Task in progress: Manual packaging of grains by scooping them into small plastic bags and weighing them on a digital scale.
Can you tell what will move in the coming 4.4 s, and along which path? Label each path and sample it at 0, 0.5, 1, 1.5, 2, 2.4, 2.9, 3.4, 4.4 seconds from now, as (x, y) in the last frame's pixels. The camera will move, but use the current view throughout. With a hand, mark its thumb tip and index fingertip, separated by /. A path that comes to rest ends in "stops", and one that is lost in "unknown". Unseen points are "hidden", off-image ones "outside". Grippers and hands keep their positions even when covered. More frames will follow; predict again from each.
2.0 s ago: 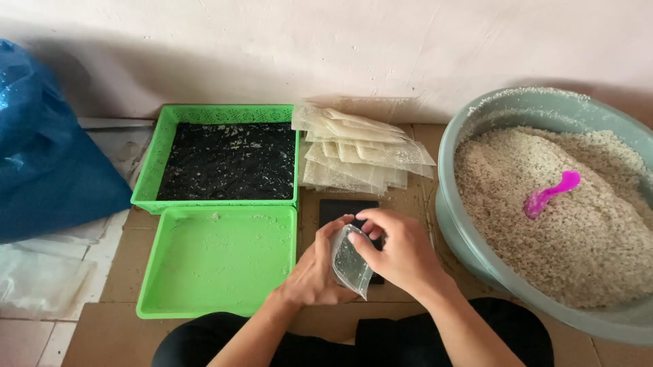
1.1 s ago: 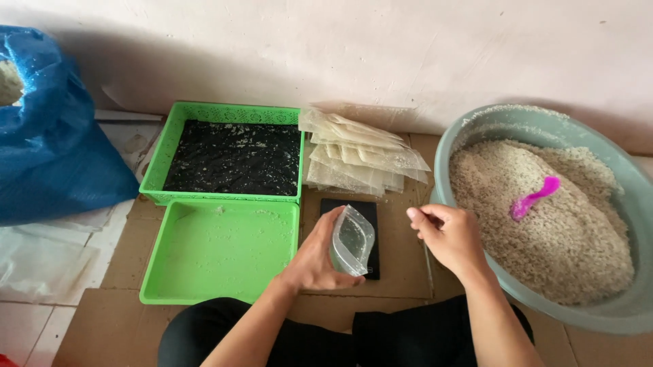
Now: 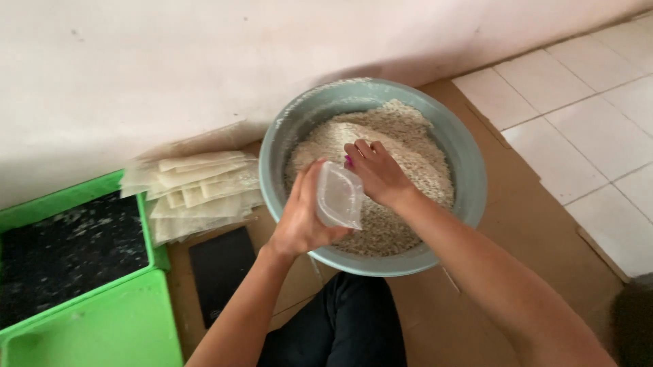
pink plastic scoop: (349, 161) (390, 167) (403, 187) (398, 198) (407, 180) (368, 187) (418, 216) (419, 206) (430, 196)
left hand: (353, 232)/(321, 162) (360, 233)/(330, 168) (365, 232)/(330, 169) (365, 231)/(331, 169) stops
right hand: (357, 171)/(356, 167) (412, 185)/(422, 193) (423, 204)/(429, 226) (413, 213)/(421, 233) (432, 209)/(439, 232) (385, 214)/(398, 231) (440, 228)/(452, 246) (443, 225)/(453, 248) (453, 216)/(462, 230)

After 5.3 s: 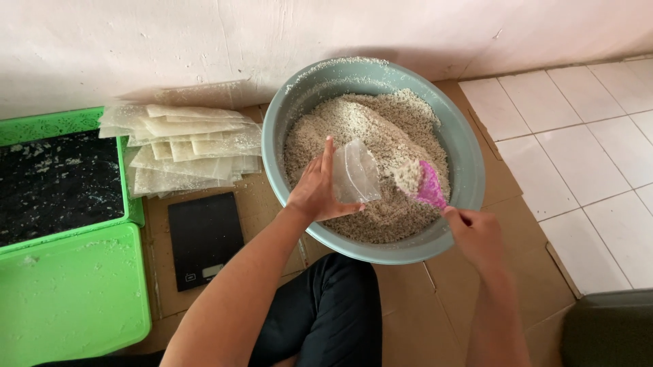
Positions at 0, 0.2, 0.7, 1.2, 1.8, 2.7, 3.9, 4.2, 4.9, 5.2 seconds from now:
pink plastic scoop: (428, 187) (423, 174) (375, 165) (398, 210) (422, 183) (405, 185) (379, 165) (417, 189) (416, 179) (393, 165)
right hand: (451, 213)/(452, 237) (447, 205)/(444, 230) (395, 195)/(400, 213) (410, 230)/(415, 249) (444, 210)/(454, 244) (423, 208)/(429, 226) (396, 197)/(402, 214) (435, 214)/(438, 229) (434, 206)/(446, 233) (410, 198)/(415, 219)

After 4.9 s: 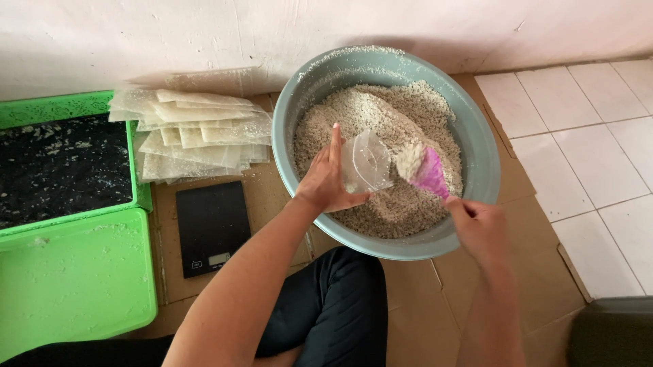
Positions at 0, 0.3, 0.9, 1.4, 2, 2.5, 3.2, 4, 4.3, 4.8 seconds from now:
small clear zip bag: (365, 164) (360, 164) (344, 160) (321, 170) (344, 161) (349, 177) (195, 215) (204, 212) stops
pink plastic scoop: (430, 174) (407, 160) (408, 206) (412, 211) stops
left hand: (370, 200)/(335, 126) (370, 198)/(334, 124) (351, 196)/(332, 131) (305, 169)/(318, 149) (312, 147)/(319, 138) (313, 147)/(314, 138) (168, 206)/(162, 196) (177, 225)/(176, 211) (181, 223)/(180, 210) (184, 225)/(184, 218)
right hand: (449, 204)/(460, 232) (425, 194)/(429, 217) (422, 229)/(435, 231) (326, 191)/(331, 187) (367, 150)/(365, 139) (379, 157)/(378, 144) (236, 192)/(235, 182) (237, 220)/(240, 201) (232, 217)/(236, 201) (233, 219)/(231, 213)

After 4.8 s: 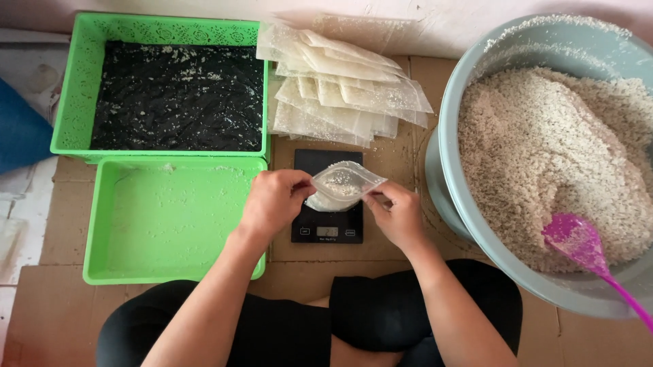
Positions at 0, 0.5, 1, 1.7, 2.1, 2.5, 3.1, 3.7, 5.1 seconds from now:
small clear zip bag: (341, 187) (336, 199) (337, 203) (338, 194) stops
pink plastic scoop: (583, 246) (583, 246) (583, 246) (583, 246) (583, 246) (583, 242) (582, 240) (549, 231) (483, 181)
left hand: (311, 191)/(313, 184) (296, 200)/(298, 203) (302, 207)/(300, 205) (305, 209)/(308, 192) (290, 198)/(296, 182) (283, 193)/(274, 171) (284, 199)/(276, 167) (336, 224)/(281, 149) (378, 191)/(303, 188)
right hand: (362, 197)/(362, 190) (371, 199)/(361, 197) (369, 204)/(365, 188) (365, 206)/(365, 186) (389, 218)/(388, 190) (613, 248)/(629, 257) (599, 265)/(600, 289) (555, 243)/(560, 273) (515, 225)/(501, 238)

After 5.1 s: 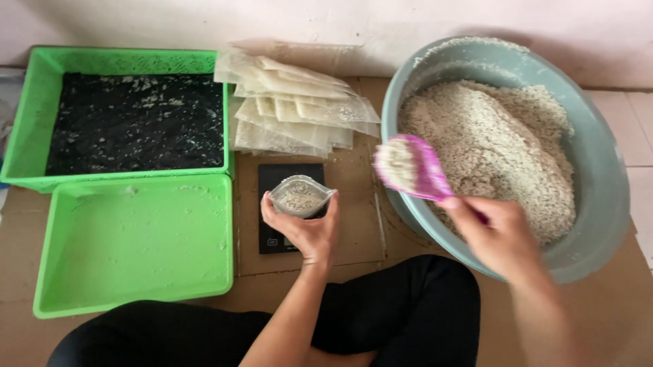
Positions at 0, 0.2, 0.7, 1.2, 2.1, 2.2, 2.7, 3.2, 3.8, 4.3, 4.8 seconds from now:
pink plastic scoop: (420, 171) (345, 173) (317, 187) (494, 162) (513, 201) (516, 197) (402, 172) (325, 173) (322, 181) (326, 178) (515, 156)
left hand: (336, 194)/(265, 195) (335, 195)/(264, 195) (339, 193)/(265, 193) (333, 192)/(264, 194) (336, 197)/(263, 197) (336, 197)/(263, 196) (336, 195)/(262, 194) (333, 194)/(265, 189) (337, 194)/(265, 190) (342, 199)/(261, 193) (172, 191)/(101, 176)
right hand: (450, 206)/(441, 219) (372, 199)/(366, 204) (356, 210)/(356, 198) (521, 202)/(526, 199) (525, 231)/(531, 255) (531, 229)/(533, 250) (429, 204)/(427, 224) (357, 191)/(356, 202) (357, 199)/(359, 198) (363, 198)/(367, 200) (521, 203)/(513, 201)

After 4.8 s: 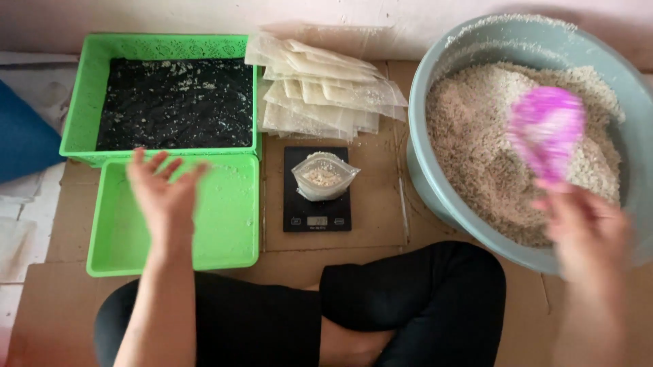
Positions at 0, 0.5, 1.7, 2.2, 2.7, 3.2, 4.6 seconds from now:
pink plastic scoop: (547, 135) (587, 181) (549, 197) (550, 190) (388, 155) (349, 155) (555, 171)
left hand: (205, 164)/(143, 148) (170, 155)/(157, 159) (196, 151)/(181, 147) (262, 161)/(252, 152) (304, 172)/(279, 150) (305, 167)/(288, 155) (240, 156)/(220, 155)
right hand: (551, 185)/(543, 183) (602, 215)/(593, 222) (573, 223)/(590, 251) (583, 226)/(573, 232) (424, 188)/(419, 179) (384, 172)/(378, 167) (594, 217)/(584, 212)

